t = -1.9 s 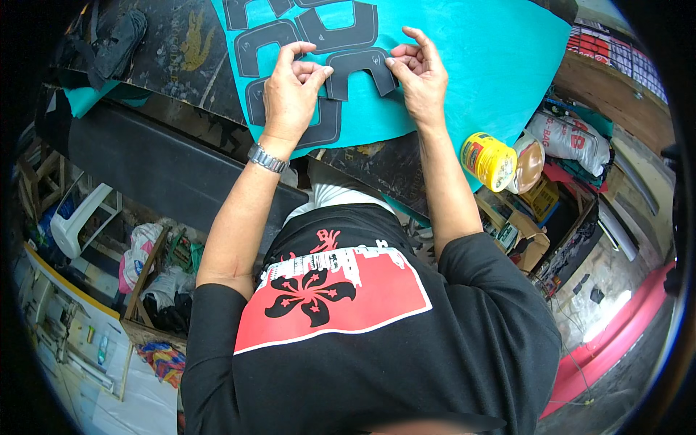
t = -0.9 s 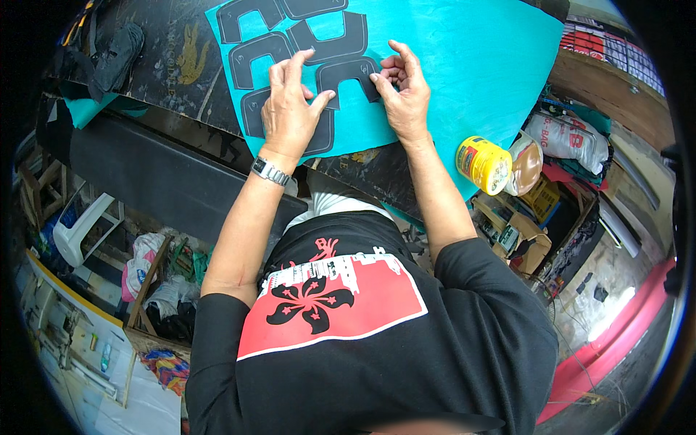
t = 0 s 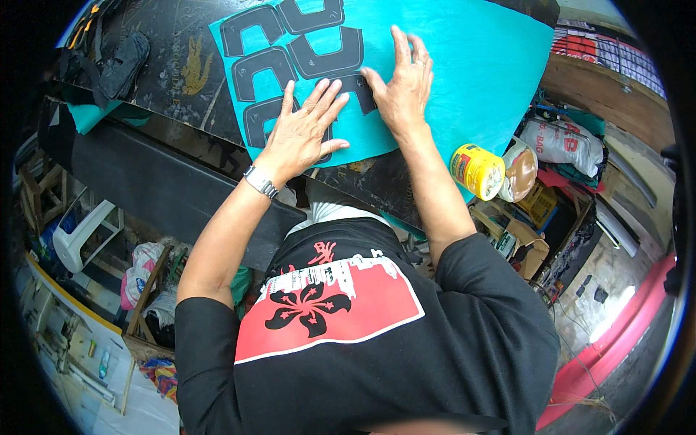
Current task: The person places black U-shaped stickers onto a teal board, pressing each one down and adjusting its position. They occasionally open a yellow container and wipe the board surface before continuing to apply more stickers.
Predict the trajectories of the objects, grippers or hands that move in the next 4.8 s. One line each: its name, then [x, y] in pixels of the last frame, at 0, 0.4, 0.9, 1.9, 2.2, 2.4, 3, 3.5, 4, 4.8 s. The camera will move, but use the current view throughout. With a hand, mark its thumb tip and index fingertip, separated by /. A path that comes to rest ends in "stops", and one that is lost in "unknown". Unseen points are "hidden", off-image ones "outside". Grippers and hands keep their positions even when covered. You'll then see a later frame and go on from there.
teal sheet: [440, 74] [440, 74] [440, 83] [414, 100] [389, 106] [384, 108] [370, 106] [275, 73] stops
yellow container: [477, 172] [477, 172] [477, 172] [479, 132] [501, 79] [518, 58] [497, 22] [504, 23] stops
black U-shaped sticker: [352, 85] [283, 122] stops
left hand: [347, 141]/[350, 94] [250, 125]/[231, 106] [266, 135]/[231, 106] [221, 115]/[220, 111] [196, 137]/[193, 133] [202, 140]/[201, 136] [204, 139]/[201, 136] [129, 96]/[116, 98] [142, 72]/[126, 78] [137, 54]/[121, 77]
right hand: [364, 67]/[392, 26] [291, 63]/[305, 17] [365, 74]/[419, 31] [465, 137]/[513, 103] [488, 78]/[533, 51] [508, 52]/[549, 34] outside [158, 65]/[111, 64] [149, 51]/[105, 53] [144, 46]/[124, 17]

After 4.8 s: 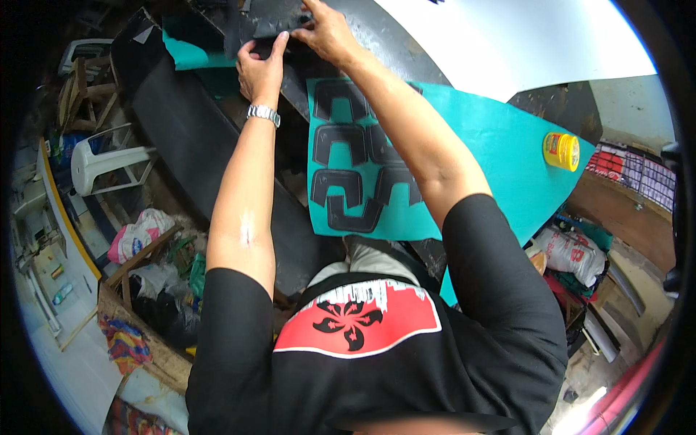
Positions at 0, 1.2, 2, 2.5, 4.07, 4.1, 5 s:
black U-shaped sticker: [278, 26] [434, 123] [447, 117] [446, 102] stops
left hand: [287, 36]/[251, 44] [422, 113]/[420, 108] [426, 119]/[417, 95] [418, 93]/[416, 77] [418, 106]/[400, 77] [419, 105]/[401, 76] [414, 117]/[423, 105]
right hand: [296, 33]/outside [450, 109]/[468, 79] [458, 129]/[484, 101] [460, 111]/[485, 92] [458, 111]/[484, 93] [459, 110]/[484, 92] [453, 60]/[481, 43]

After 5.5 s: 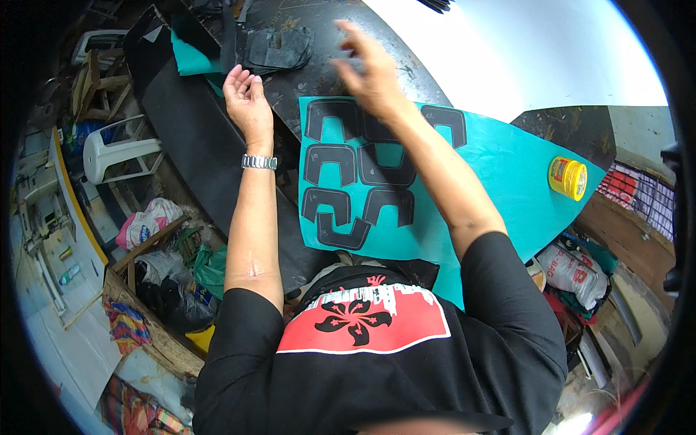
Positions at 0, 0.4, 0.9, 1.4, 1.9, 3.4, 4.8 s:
black U-shaped sticker: hidden hidden hidden [428, 176] [445, 187] [450, 161] [439, 182]
left hand: [259, 75]/[240, 65] [268, 74]/[251, 61] [288, 69]/[272, 53] [422, 192]/[421, 185] [420, 174]/[402, 148] [423, 157]/[424, 126] [421, 185]/[414, 146]
right hand: [335, 68]/[339, 30] [280, 63]/[251, 41] [376, 20]/outside [447, 182]/[461, 144] [456, 196]/[484, 159] [462, 181]/[485, 165] [451, 191]/[469, 157]

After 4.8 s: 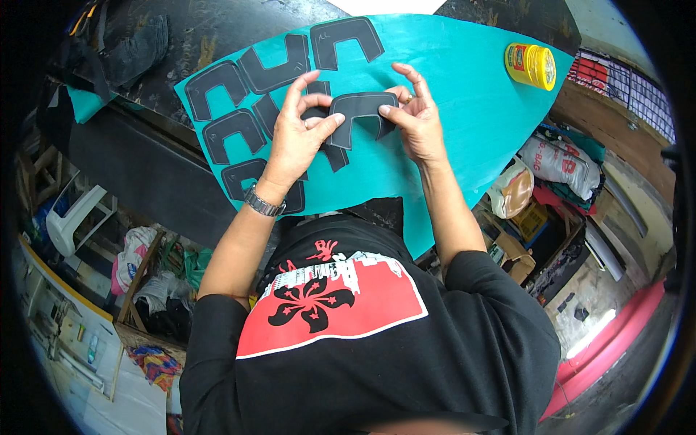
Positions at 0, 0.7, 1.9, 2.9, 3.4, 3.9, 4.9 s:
black U-shaped sticker: [362, 105] [362, 78] [356, 77] stops
left hand: [341, 117]/[319, 76] [344, 108]/[345, 97] [344, 107]/[344, 95] [146, 73]/[119, 74] [149, 51]/[136, 48] [161, 46]/[154, 44] [360, 160]/[367, 149]
right hand: [382, 111]/[394, 65] [377, 78]/[397, 41] [373, 74]/[390, 35] [152, 70]/[116, 61] [155, 32]/[134, 20] outside [390, 122]/[416, 84]

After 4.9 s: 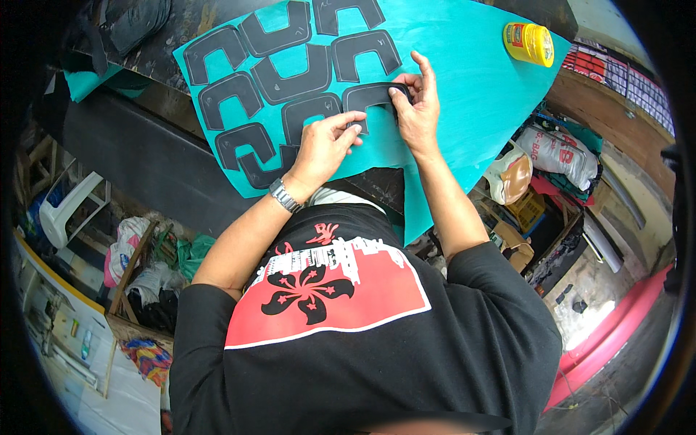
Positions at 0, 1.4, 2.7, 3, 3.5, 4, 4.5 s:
black U-shaped sticker: [373, 95] [368, 93] [374, 78] stops
black U-shaped sticker: hidden hidden hidden hidden hidden [149, 48] [138, 11]
left hand: [358, 128]/[365, 118] [360, 142]/[362, 121] [221, 84]/[210, 82] [155, 69]/[146, 65] [155, 52]/[146, 38] [154, 51]/[138, 40] [185, 38]/[155, 19]
right hand: [389, 91]/[414, 53] [385, 87]/[402, 45] [348, 36]/outside [191, 16]/outside [160, 24]/[126, 23] [161, 29]/[128, 37] outside

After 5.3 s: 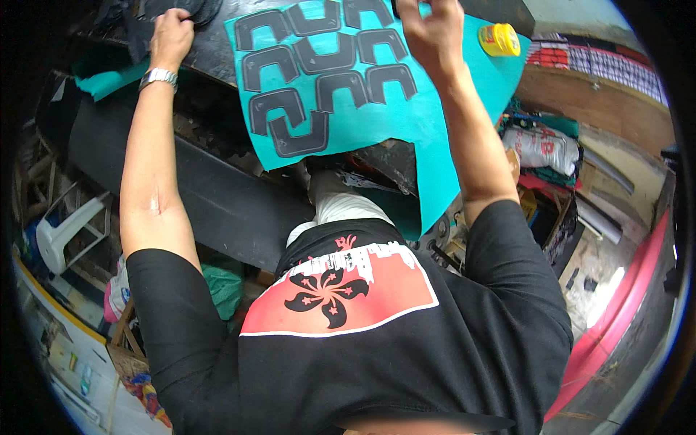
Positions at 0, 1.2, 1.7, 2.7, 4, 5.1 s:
yellow container: [499, 40] [499, 40] [499, 40] [499, 40] [484, 41] [475, 36]
black U-shaped sticker: [398, 7] [405, 121] [390, 125] [444, 112] [444, 104] [444, 104]
left hand: [184, 19]/[182, 13] [209, 29]/[201, 39] [334, 131]/[331, 118] [346, 141]/[346, 135] [459, 62]/[458, 39] [478, 61]/[479, 26]
right hand: outside [416, 124]/[434, 90] [402, 125]/[414, 88] [455, 109]/[471, 89] [492, 26]/[511, 23] [487, 28]/[493, 31]

